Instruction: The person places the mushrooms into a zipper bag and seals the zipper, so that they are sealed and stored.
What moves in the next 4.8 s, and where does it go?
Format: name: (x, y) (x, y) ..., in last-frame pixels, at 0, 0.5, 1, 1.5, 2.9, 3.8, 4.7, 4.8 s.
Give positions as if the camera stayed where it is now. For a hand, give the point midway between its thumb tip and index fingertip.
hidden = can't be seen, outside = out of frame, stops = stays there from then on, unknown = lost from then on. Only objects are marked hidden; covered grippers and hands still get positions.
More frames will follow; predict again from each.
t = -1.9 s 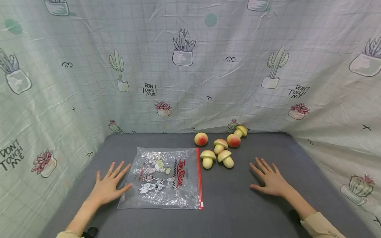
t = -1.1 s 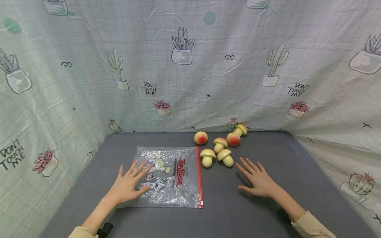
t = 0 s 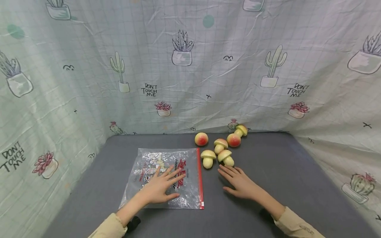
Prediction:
left hand: (181, 186) (188, 187) (191, 184) (191, 187) (193, 186) (194, 182) (187, 186) (186, 187)
right hand: (220, 180) (211, 182) (205, 184) (203, 185) (201, 187) (202, 186) (203, 189) (204, 189)

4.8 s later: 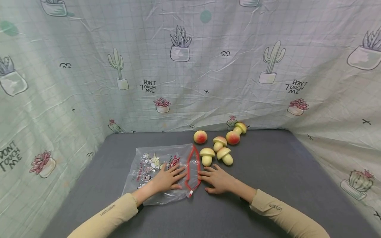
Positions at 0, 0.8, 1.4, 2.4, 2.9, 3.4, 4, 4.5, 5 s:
right hand: (200, 184) (200, 183) (199, 183) (204, 177) (211, 171) (218, 165) (224, 157) stops

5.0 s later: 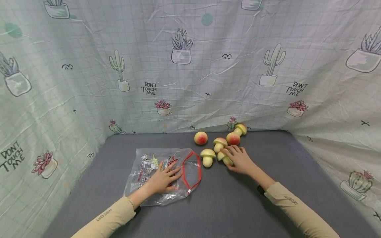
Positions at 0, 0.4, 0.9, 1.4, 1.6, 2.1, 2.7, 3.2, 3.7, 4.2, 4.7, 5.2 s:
yellow toy mushroom: (225, 157) (225, 157) (226, 157) (226, 158) (227, 159) (227, 161) (225, 164) (221, 166) (214, 167) (208, 167) (205, 166) (201, 167)
right hand: (223, 158) (223, 159) (224, 159) (224, 159) (224, 160) (225, 162) (223, 166) (218, 168) (212, 169) (206, 169) (202, 169) (198, 169)

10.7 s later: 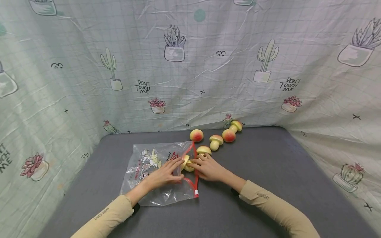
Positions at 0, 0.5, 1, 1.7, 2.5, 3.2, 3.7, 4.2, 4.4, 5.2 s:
yellow toy mushroom: (188, 164) (186, 163) (185, 163) (185, 163) (182, 161) (178, 159) stops
left hand: (180, 180) (180, 181) (182, 187) stops
right hand: (190, 169) (189, 169) (190, 171) (192, 174) (191, 170) (188, 167) (189, 167) (194, 164) (197, 162) (201, 158)

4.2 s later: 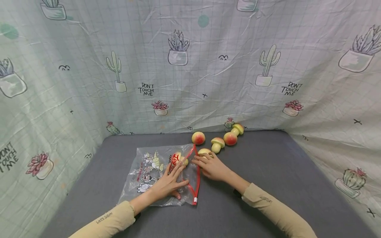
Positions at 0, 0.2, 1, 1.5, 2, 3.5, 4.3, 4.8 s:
yellow toy mushroom: (205, 154) (205, 154) (204, 157) (204, 157) (203, 157) (208, 159) stops
right hand: (196, 166) (199, 163) (203, 159) (201, 161) (200, 162) (204, 164) (208, 166) (210, 164)

